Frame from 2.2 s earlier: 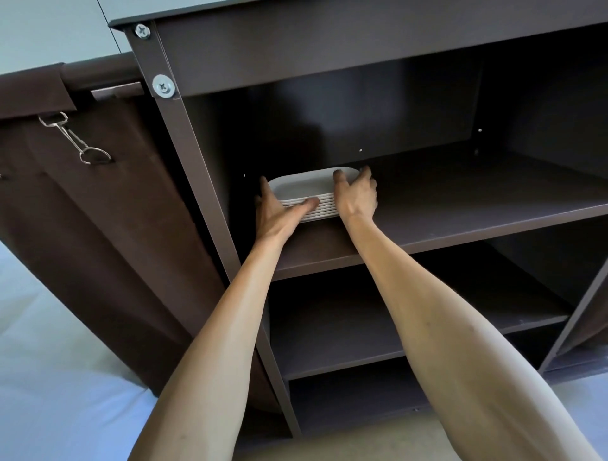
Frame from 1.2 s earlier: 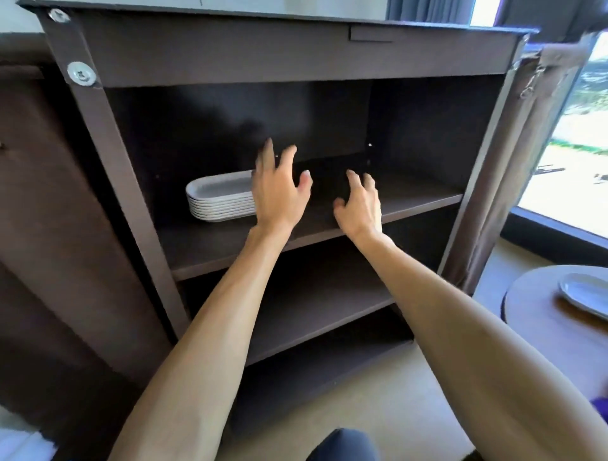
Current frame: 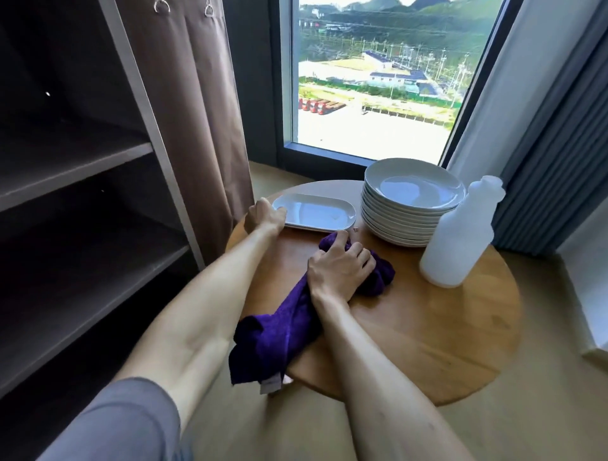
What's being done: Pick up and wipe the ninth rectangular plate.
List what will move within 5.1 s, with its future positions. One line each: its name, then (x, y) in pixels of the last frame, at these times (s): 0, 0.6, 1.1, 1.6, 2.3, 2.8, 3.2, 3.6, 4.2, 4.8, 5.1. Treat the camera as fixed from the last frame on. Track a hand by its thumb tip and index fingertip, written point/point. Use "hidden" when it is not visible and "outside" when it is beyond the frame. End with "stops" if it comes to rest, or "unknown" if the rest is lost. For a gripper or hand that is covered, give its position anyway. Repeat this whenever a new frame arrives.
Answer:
white rectangular plate: (313, 211) (303, 208) (278, 221) (250, 239) (241, 221) (260, 227) (230, 189) (231, 204) (255, 232) (242, 208) (250, 217)
purple cloth: (299, 314) (300, 311) (294, 316) (183, 329) (179, 354) (195, 350) (127, 366) (170, 377) (215, 350) (169, 357) (235, 349)
left hand: (280, 207)/(268, 208) (266, 208)/(263, 206) (231, 224)/(243, 223) (173, 211)/(221, 216) (144, 233)/(185, 236) (169, 225)/(196, 207) (177, 185)/(196, 192) (146, 219)/(166, 212) (164, 234)/(191, 214) (159, 212)/(186, 212) (151, 213)/(178, 221)
right hand: (322, 261)/(337, 248) (324, 261)/(338, 246) (331, 247)/(345, 245) (182, 211)/(192, 187) (213, 257)/(220, 262) (250, 210)/(245, 214) (174, 199)/(160, 220) (176, 255)/(183, 270) (251, 220)/(248, 220) (188, 253)/(178, 252) (254, 241)/(268, 238)

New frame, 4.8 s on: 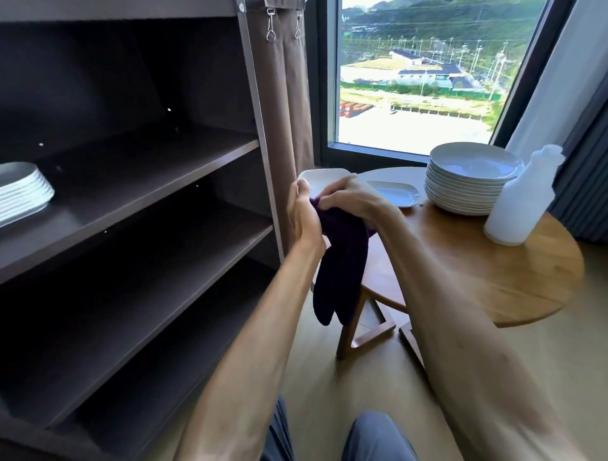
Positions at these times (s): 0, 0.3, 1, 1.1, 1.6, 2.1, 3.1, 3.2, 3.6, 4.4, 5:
white rectangular plate: (323, 190) (331, 196) (323, 190) (322, 190) (317, 186) (306, 215) (345, 182) (347, 184) (332, 180) (316, 177) (334, 188)
purple cloth: (341, 255) (365, 265) (344, 235) (340, 233) (338, 270) (363, 219) (349, 195) (353, 196) (361, 195) (339, 209) (345, 206)
left hand: (305, 177)/(320, 177) (307, 175)/(322, 181) (315, 160)/(331, 161) (307, 160)/(324, 161) (286, 169)/(302, 170) (278, 209)/(286, 203) (317, 194)/(329, 188) (323, 196)/(330, 189) (300, 177)/(301, 174) (305, 178)/(305, 171) (307, 178)/(318, 182)
right hand: (322, 206)/(314, 206) (356, 203)/(365, 201) (318, 164)/(311, 160) (309, 166)/(302, 162) (318, 207)/(328, 205) (401, 140)/(397, 137) (344, 184)/(358, 199) (347, 192)/(357, 199) (366, 178)/(373, 190) (339, 197)/(336, 197) (345, 187)/(344, 193)

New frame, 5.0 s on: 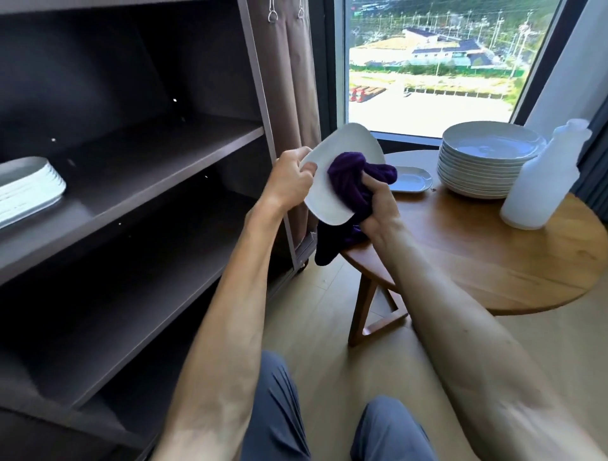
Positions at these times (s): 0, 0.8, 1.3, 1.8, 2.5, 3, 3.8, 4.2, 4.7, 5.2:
white rectangular plate: (340, 173) (310, 166) (309, 163) (329, 196) (326, 183) (314, 185) (307, 178) (296, 171) (329, 195) (309, 183)
purple cloth: (351, 192) (346, 196) (333, 197) (355, 186) (334, 174) (317, 181) (339, 219) (339, 238) (355, 207) (364, 236)
left hand: (311, 164)/(323, 168) (290, 153)/(295, 146) (302, 181)/(294, 167) (320, 177)/(335, 181) (323, 152)/(348, 162) (306, 150)/(329, 165) (308, 166)/(324, 154) (283, 145)/(304, 164) (333, 183)/(336, 165) (295, 172)/(298, 165)
right hand: (351, 172)/(351, 179) (348, 184)/(347, 183) (333, 181)/(335, 187) (347, 173)/(354, 177) (336, 156)/(335, 152) (310, 165)/(317, 167) (329, 186)/(333, 198) (301, 190)/(312, 200) (356, 156)/(359, 160) (385, 180)/(397, 178)

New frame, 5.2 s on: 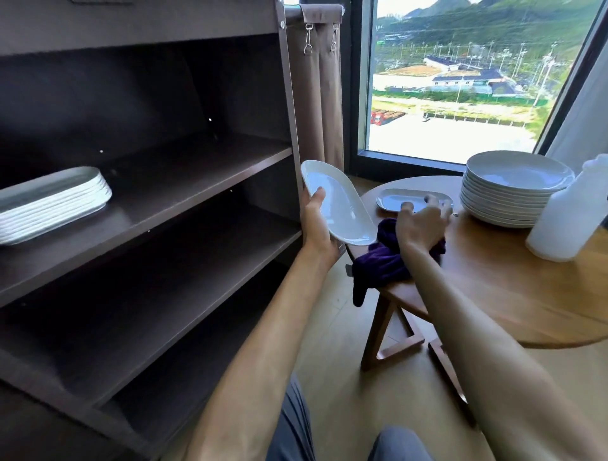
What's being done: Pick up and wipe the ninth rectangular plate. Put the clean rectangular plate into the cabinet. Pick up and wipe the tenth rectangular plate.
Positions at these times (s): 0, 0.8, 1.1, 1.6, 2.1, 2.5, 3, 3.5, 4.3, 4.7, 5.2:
white rectangular plate: (338, 203) (230, 168) (142, 170) (48, 174) (58, 183) (53, 189) (47, 192) (48, 185) stops
purple cloth: (388, 257) (396, 246) (396, 246) (396, 246) (396, 246) (396, 246) (396, 246) (396, 246) (441, 240) (449, 234) (446, 231)
left hand: (323, 192)/(326, 185) (178, 182)/(150, 166) (96, 201)/(59, 190) outside (11, 197)/outside outside (5, 204)/outside (116, 161)/(114, 157) (375, 231)/(376, 232) (385, 204)/(376, 204) (390, 206)/(386, 207)
right hand: (410, 203)/(421, 203) (273, 159)/(265, 167) (177, 146)/(166, 158) (65, 153)/(73, 160) (61, 163)/(90, 157) (61, 168)/(83, 162) (63, 162)/(88, 161) (226, 171)/(217, 166) (408, 244)/(424, 238) (418, 245)/(430, 238) (417, 232)/(430, 227)

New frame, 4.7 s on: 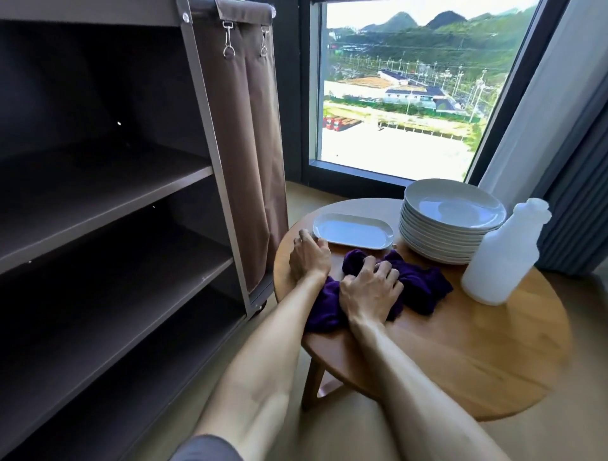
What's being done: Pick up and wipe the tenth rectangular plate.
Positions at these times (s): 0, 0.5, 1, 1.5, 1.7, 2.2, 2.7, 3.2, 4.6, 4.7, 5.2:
white rectangular plate: (352, 231) (352, 231) (347, 232) (308, 234) (287, 236) (296, 252) (313, 263) (303, 249) (290, 245) (301, 252) (294, 221)
purple cloth: (380, 287) (376, 282) (370, 282) (367, 288) (374, 299) (338, 255) (287, 270) (311, 322) (329, 323) (332, 319) (293, 313)
left hand: (319, 237)/(310, 236) (326, 237)/(323, 237) (322, 238)/(305, 238) (287, 236)/(297, 234) (256, 238)/(277, 238) (243, 245)/(272, 248) (272, 223)/(300, 225) (260, 241)/(286, 249) (238, 229)/(257, 221) (254, 231)/(271, 225) (270, 210)/(294, 233)
right hand: (354, 286)/(366, 277) (352, 269)/(367, 263) (357, 259)/(369, 260) (333, 266)/(363, 265) (345, 281)/(362, 272) (345, 214)/(351, 207) (266, 215)/(256, 225) (283, 275)/(292, 275) (318, 268)/(325, 260) (327, 252)/(331, 254) (272, 252)/(275, 269)

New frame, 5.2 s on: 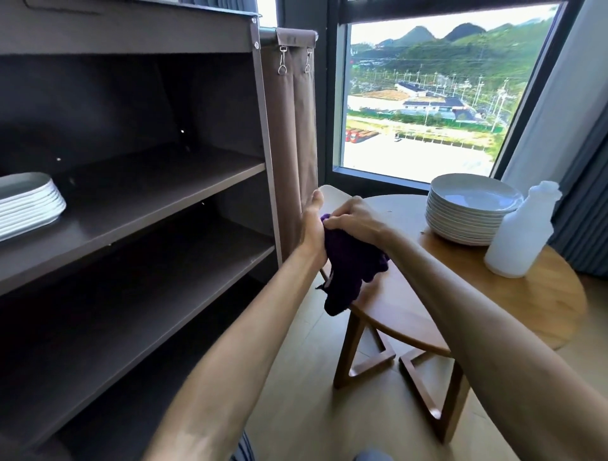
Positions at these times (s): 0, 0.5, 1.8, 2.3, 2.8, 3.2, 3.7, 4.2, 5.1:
white rectangular plate: (335, 207) (348, 232) (347, 230) (356, 231) (355, 217) (346, 219) (354, 227) (345, 227) (346, 240)
purple cloth: (350, 261) (376, 277) (372, 258) (370, 279) (373, 257) (386, 269) (402, 271) (402, 271) (398, 264)
left hand: (327, 188)/(340, 212) (327, 200)/(335, 200) (342, 208)/(354, 212) (340, 214)/(357, 225) (347, 204)/(360, 210) (308, 207)/(322, 207) (316, 241)/(329, 235) (332, 198)/(349, 230) (361, 222)/(352, 226)
right hand: (327, 222)/(330, 235) (371, 227)/(376, 229) (351, 204)/(357, 212) (364, 234)/(372, 229) (351, 209)/(355, 224) (411, 228)/(408, 239) (384, 226)/(378, 211) (374, 202)/(376, 203) (386, 253)/(398, 250)

